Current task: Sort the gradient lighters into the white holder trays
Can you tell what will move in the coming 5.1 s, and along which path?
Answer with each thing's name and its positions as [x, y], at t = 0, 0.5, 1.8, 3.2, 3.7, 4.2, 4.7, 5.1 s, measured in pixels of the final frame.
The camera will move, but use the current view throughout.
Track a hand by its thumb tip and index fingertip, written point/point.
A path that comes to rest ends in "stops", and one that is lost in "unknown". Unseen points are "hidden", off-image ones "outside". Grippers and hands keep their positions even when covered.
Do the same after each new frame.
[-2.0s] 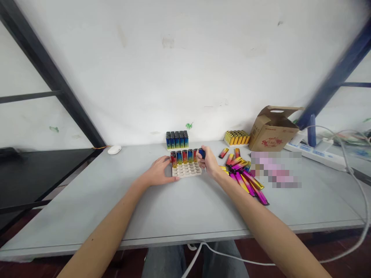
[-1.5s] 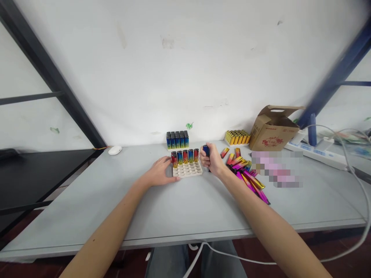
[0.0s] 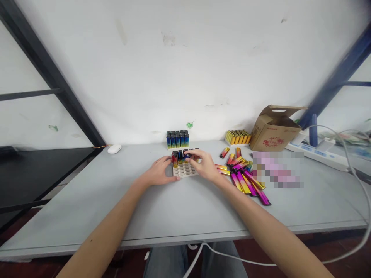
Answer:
blue gradient lighter: [186, 156] [181, 159] stops
red-gold gradient lighter: [221, 168] [221, 168] [207, 148] [202, 156] [196, 152] [191, 157] [188, 159] [188, 159]
right hand: [187, 158]/[184, 154] [187, 158]/[180, 154] [198, 147]/[197, 148] [200, 148]/[202, 158] [196, 146]/[191, 151] [190, 159]/[186, 153] [191, 159]/[185, 156] [193, 156]/[187, 149]

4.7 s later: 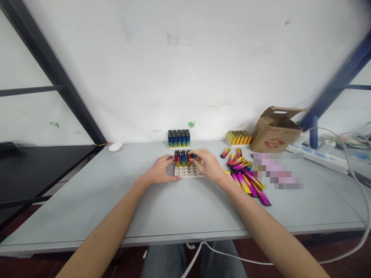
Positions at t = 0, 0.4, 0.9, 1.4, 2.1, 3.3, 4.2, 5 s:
red-gold gradient lighter: [225, 153] [225, 153] [221, 156] [208, 144] [208, 152] [194, 156] stops
purple-gold gradient lighter: [218, 171] [218, 171] [218, 171] [218, 171] [218, 171] hidden hidden [214, 145]
right hand: [192, 159]/[186, 155] [194, 156]/[188, 149] [223, 159]/[216, 154] [203, 146]/[205, 143] [208, 139]/[209, 151] [194, 154]/[193, 153] [199, 155]/[194, 147] [215, 137]/[211, 141]

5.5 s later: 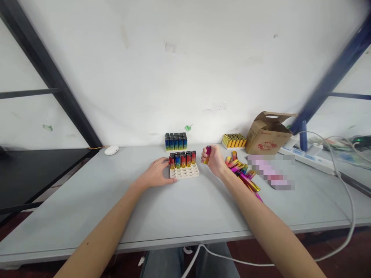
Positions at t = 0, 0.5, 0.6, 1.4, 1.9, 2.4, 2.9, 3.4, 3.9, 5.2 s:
purple-gold gradient lighter: [208, 154] [207, 156] [207, 155] [197, 159] stops
red-gold gradient lighter: hidden hidden hidden hidden hidden [203, 159] [204, 160] [210, 148] [207, 156] [178, 164]
right hand: [209, 145]/[207, 152] [206, 147]/[205, 155] [206, 145]/[202, 152] [197, 157]/[195, 152] [215, 152]/[215, 148] [211, 166]/[200, 160] [207, 162]/[204, 163] [206, 149]/[207, 148] [205, 145]/[209, 157] [184, 167]/[182, 162]

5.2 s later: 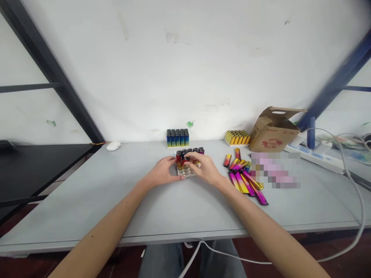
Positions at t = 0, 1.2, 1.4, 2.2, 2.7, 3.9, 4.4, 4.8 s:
red-gold gradient lighter: [227, 161] [209, 160] [207, 160] [208, 150] [213, 150] [187, 159] stops
red-gold gradient lighter: [237, 154] [237, 154] [237, 154] [237, 154] [237, 154] [237, 154] [237, 154] [223, 154]
right hand: [186, 163]/[183, 159] [213, 159]/[211, 158] [210, 162]/[206, 161] [212, 137]/[205, 147] [215, 139]/[212, 148] [187, 163]/[185, 156] [185, 162]/[181, 155] [228, 151]/[233, 151]

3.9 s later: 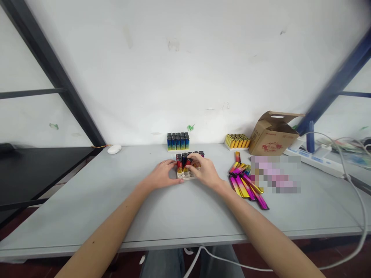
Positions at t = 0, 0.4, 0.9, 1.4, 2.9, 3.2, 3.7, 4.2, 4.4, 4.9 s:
red-gold gradient lighter: [237, 157] [237, 157] [223, 157] [212, 157] [212, 155] [207, 157] [213, 154] [193, 159] [190, 162] [191, 162]
right hand: [188, 166]/[186, 159] [186, 165]/[181, 158] [229, 155]/[233, 154] [216, 160]/[212, 154] [212, 142]/[211, 154] [208, 142]/[207, 154] [213, 145]/[216, 159] [196, 156]/[193, 156] [194, 162]/[190, 158] [195, 162]/[189, 158]

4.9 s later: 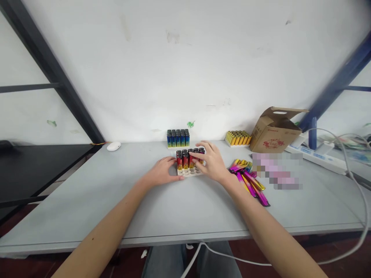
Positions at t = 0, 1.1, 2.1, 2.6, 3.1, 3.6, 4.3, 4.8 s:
purple-gold gradient lighter: hidden [218, 140] [210, 151] [210, 149] [198, 157] stops
right hand: [195, 160]/[189, 155] [221, 127]/[216, 139] [209, 144]/[211, 155] [209, 141]/[206, 146] [200, 158]/[199, 156] [199, 160]/[198, 158] [237, 166]/[225, 159] [221, 162]/[220, 160]

